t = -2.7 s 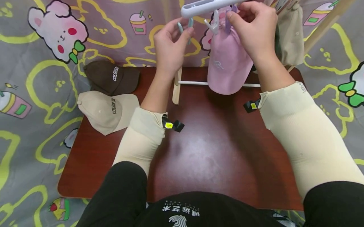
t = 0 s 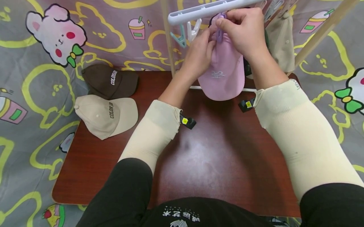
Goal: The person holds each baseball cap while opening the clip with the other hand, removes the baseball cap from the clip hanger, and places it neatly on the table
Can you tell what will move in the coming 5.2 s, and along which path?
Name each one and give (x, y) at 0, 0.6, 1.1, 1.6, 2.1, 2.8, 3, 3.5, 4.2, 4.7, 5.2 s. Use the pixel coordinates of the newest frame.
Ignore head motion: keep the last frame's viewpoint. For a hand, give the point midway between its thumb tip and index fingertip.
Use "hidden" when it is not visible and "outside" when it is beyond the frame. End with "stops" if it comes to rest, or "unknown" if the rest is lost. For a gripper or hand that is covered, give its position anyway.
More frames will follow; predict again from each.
pink baseball cap: (223, 68) (222, 69) (215, 77) (208, 80) (201, 76) (202, 75) (203, 76) (205, 83) (209, 85) stops
pale blue clip hanger: (222, 7) (221, 9) (222, 9) (220, 9) (222, 9) (227, 7) (227, 7) (230, 5) (233, 4) (244, 1) (237, 1)
left hand: (216, 33) (214, 36) (215, 48) (203, 56) (191, 56) (185, 56) (186, 60) (184, 69) (199, 44) (209, 34) (192, 31)
right hand: (219, 20) (219, 20) (220, 21) (217, 21) (217, 22) (217, 23) (217, 23) (217, 23) (217, 24) (215, 24) (243, 14)

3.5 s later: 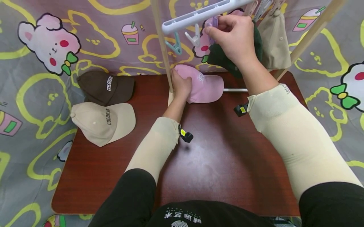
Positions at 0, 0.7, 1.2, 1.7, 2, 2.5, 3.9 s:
pale blue clip hanger: (222, 7) (225, 6) (235, 2) (229, 3) (228, 3) (229, 2) (245, 4)
left hand: (180, 72) (192, 47) (202, 36) (185, 34) (183, 34) (184, 34) (198, 33)
right hand: (209, 26) (209, 26) (207, 27) (236, 15) (250, 10) outside (341, 5)

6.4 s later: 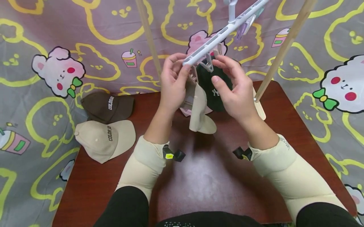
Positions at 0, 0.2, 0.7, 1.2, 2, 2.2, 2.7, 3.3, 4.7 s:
dark green baseball cap: (213, 90) (213, 90) (213, 90) (213, 90) (213, 90) (213, 90) (213, 90) (213, 90) (222, 91)
pale blue clip hanger: (229, 30) (233, 27) (232, 28) (231, 28) (222, 29) (226, 29) (236, 28) stops
left hand: (187, 60) (181, 56) (175, 52) (175, 52) (173, 51) (170, 49) (178, 44) (203, 56) (215, 58)
right hand: (214, 67) (216, 64) (221, 48) (183, 68) (179, 65) (196, 50) (210, 47) (214, 45) (216, 45)

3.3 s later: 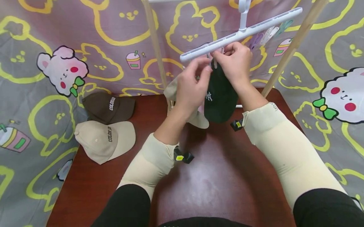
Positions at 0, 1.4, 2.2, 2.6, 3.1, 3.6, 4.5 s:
dark green baseball cap: (220, 93) (228, 97) (229, 98) (232, 117) (242, 133) (236, 140) (236, 140)
khaki baseball cap: (176, 96) (176, 96) (176, 96) (176, 96) (176, 96) (176, 96) (196, 112)
left hand: (208, 61) (219, 64) (223, 70) (230, 89) (232, 111) (222, 98) (195, 88)

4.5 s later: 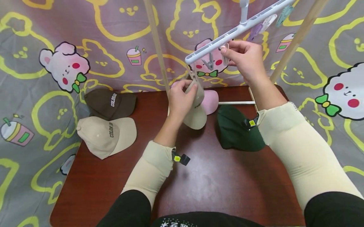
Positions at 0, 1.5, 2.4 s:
khaki baseball cap: (195, 106) (200, 115) hidden
right hand: (224, 47) (198, 69) unknown

